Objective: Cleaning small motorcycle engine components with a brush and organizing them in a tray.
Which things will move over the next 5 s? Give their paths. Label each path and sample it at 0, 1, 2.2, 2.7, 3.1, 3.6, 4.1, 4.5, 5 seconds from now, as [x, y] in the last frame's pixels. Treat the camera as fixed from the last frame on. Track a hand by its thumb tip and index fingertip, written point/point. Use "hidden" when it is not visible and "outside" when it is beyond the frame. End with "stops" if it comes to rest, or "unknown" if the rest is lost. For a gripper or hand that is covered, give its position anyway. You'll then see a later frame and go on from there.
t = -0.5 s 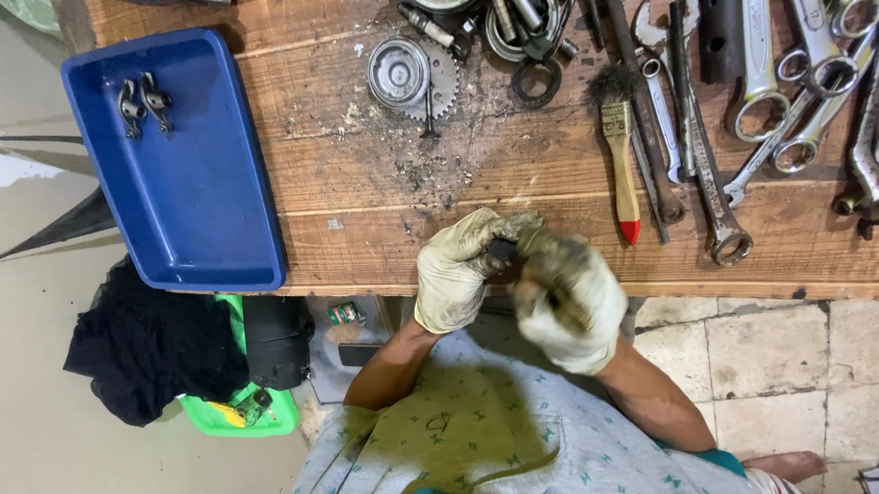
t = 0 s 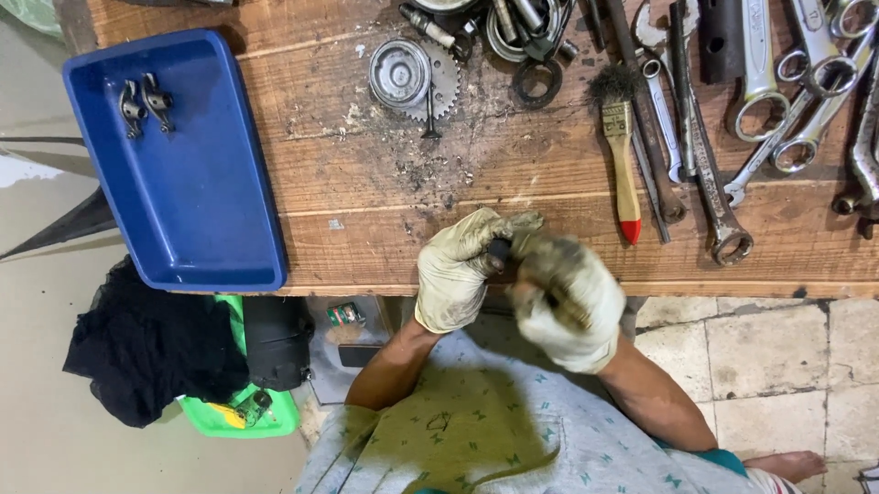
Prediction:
engine valve with dark round head: [500, 251] [501, 253] [483, 228] [470, 233] [465, 238] [455, 224] [459, 209] [494, 212] [503, 232]
wooden paintbrush with red tip: [619, 151] [619, 151] [618, 140] [586, 221] [501, 261] [558, 220] [587, 232] [560, 220] [567, 213]
left hand: [520, 257]/[515, 232] [527, 255]/[520, 225] [498, 227]/[492, 194] [478, 226]/[477, 216] [468, 229]/[462, 212] [461, 227]/[448, 195] [450, 212]/[466, 181] [475, 226]/[446, 156] [474, 295]/[440, 206]
right hand: [528, 277]/[524, 278] [521, 273]/[520, 278] [620, 186]/[644, 168] [606, 232]/[622, 210] [594, 248]/[529, 216] [614, 261]/[585, 195] [612, 260]/[602, 203] [526, 274]/[550, 206] [517, 218]/[549, 174]

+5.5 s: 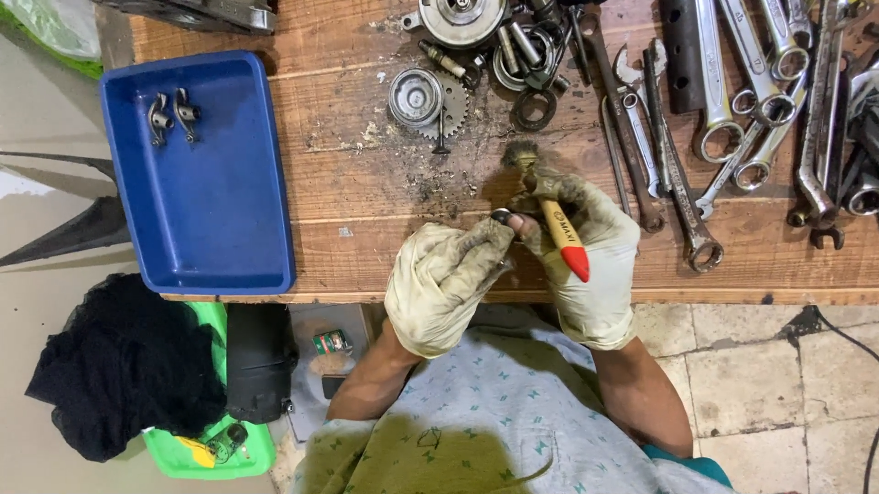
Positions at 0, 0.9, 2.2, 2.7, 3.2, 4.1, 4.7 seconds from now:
engine valve with dark round head: [501, 220] [477, 232] [493, 223] [493, 213] stops
wooden paintbrush with red tip: [552, 213] [580, 242] [636, 147] stops
thin curved metal scraper: [545, 172] [545, 172] [545, 172] [539, 175] [507, 184] stops
left hand: [504, 258]/[512, 239] [458, 230]/[448, 220] [490, 221]/[496, 198] [483, 216]/[492, 194] [474, 214]/[488, 193] [474, 212]/[491, 196] [474, 216]/[490, 201]
right hand: [510, 218]/[535, 184] [574, 219]/[605, 182] [559, 202]/[576, 161] [566, 203]/[565, 184] [522, 206]/[534, 193] [524, 205]/[525, 193] [523, 204]/[524, 194]

